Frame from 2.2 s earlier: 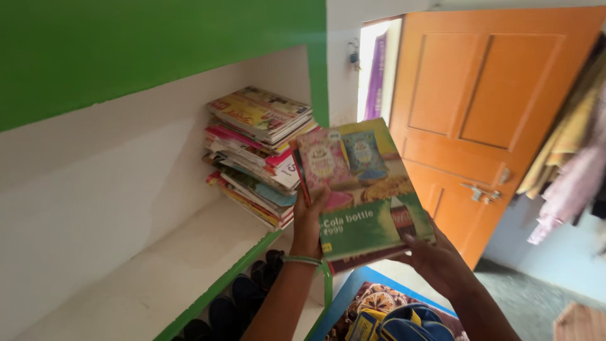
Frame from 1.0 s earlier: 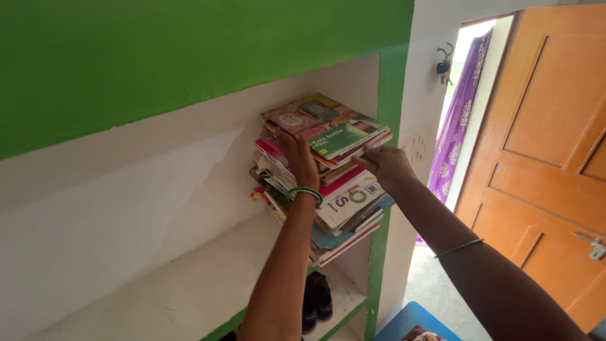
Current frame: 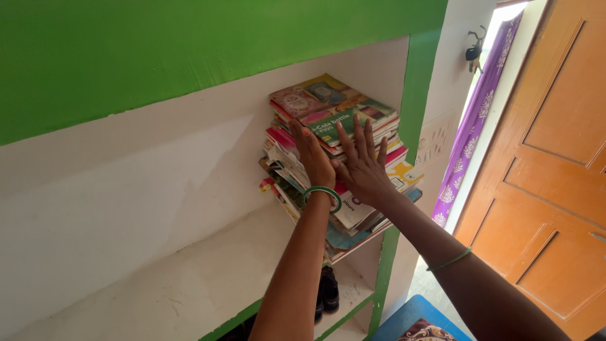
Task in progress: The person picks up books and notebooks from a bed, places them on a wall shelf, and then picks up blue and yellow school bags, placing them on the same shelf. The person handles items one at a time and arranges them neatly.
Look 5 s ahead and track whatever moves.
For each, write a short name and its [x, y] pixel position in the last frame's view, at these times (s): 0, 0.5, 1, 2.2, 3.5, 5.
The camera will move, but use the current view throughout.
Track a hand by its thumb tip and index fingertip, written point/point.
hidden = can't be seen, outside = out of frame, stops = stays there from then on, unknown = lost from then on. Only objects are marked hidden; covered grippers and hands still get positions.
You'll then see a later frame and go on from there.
left hand: [305, 131]/[293, 119] [324, 130]/[294, 121] [324, 131]/[293, 124] outside outside outside
right hand: [333, 163]/[340, 127] [350, 172]/[351, 139] [415, 202]/[417, 173] outside outside outside

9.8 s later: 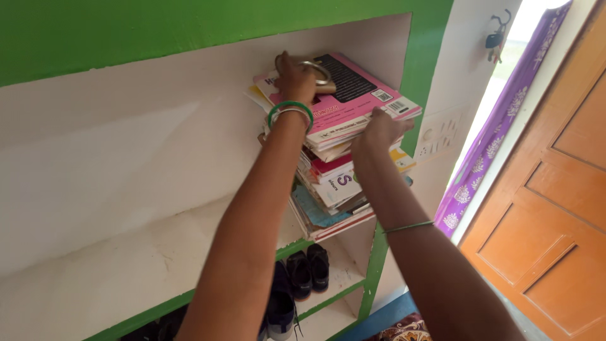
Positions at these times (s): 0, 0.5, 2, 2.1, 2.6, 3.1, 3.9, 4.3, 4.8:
bunch of children's books with cartoon and pink covers: [339, 95] [339, 102] [234, 98] [234, 98] [234, 98] [234, 98] [234, 98] [234, 98] hidden
small brown box: [311, 78] [317, 74] [146, 203] [133, 228] [37, 283] [25, 288] [36, 286] [28, 281] [28, 281]
silver metal bangle: [313, 73] [352, 84] [177, 178] [151, 204] hidden hidden [35, 290] stops
left hand: [308, 68]/[282, 51] [296, 79]/[260, 71] [122, 200]/[115, 196] [112, 222]/[110, 217] [24, 311]/[9, 288] [29, 311]/[14, 285] [44, 300]/[22, 285] [64, 293]/[51, 274] [210, 271]/[203, 262]
right hand: [376, 112]/[404, 114] [382, 83]/[446, 70] [144, 149]/[162, 164] [131, 172]/[142, 196] [58, 269]/[68, 260] [48, 282]/[50, 270] [159, 258]/[154, 241] [181, 272]/[184, 254] [229, 284]/[223, 269]

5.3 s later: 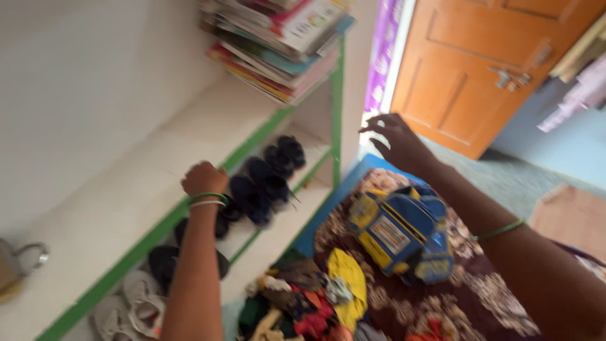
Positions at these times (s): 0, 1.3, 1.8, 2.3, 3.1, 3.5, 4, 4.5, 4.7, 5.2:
blue and yellow school bag with white label: [396, 230] [396, 230] [396, 230] [396, 230] [398, 238] [391, 241] [423, 218] [461, 149] [501, 90] [466, 105]
left hand: [223, 172]/[209, 174] [439, 198]/[441, 193] [438, 211]/[429, 190] [406, 222]/[406, 201] [404, 216]/[406, 210] [408, 219]/[405, 215] [398, 209]/[382, 176] [440, 163]/[437, 148] [472, 113]/[463, 102] [468, 77]/[464, 67]
right hand: [369, 143]/[360, 135] [529, 245]/[523, 232] [475, 226]/[483, 205] [456, 231]/[471, 213] [417, 230]/[429, 210] [411, 233]/[422, 223] [444, 203]/[441, 200] [544, 84]/[536, 65] outside [570, 28]/[596, 6]

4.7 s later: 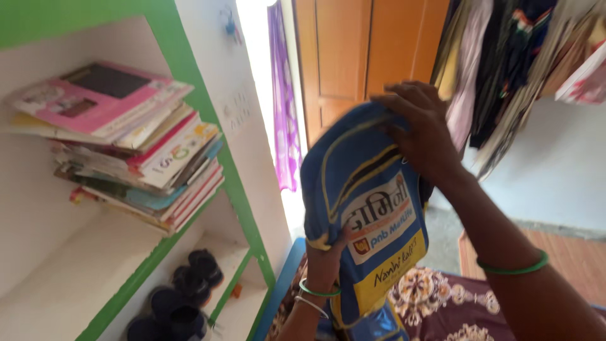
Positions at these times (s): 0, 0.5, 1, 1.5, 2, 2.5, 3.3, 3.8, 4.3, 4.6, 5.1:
blue and yellow school bag with white label: [369, 204] [352, 217] [331, 201] [349, 212] [350, 210] [351, 209] [338, 202] [355, 205] [311, 213] [295, 237] [292, 243]
left hand: [347, 233]/[339, 220] [330, 202]/[327, 190] [320, 196]/[316, 188] [335, 205]/[331, 191] [341, 207]/[337, 195] [342, 206]/[340, 199] [333, 207]/[325, 197] [315, 217]/[310, 202] [314, 214]/[311, 214] [276, 228]/[274, 227] [277, 229]/[273, 232]
right hand: [378, 122]/[376, 88] [403, 146]/[418, 124] [421, 206]/[420, 206] [421, 190]/[424, 183] [400, 184]/[407, 177] [401, 175]/[395, 178] [404, 217]/[399, 209] [396, 202]/[393, 192] [310, 248]/[310, 237] [373, 194]/[379, 173] [351, 179]/[358, 157]

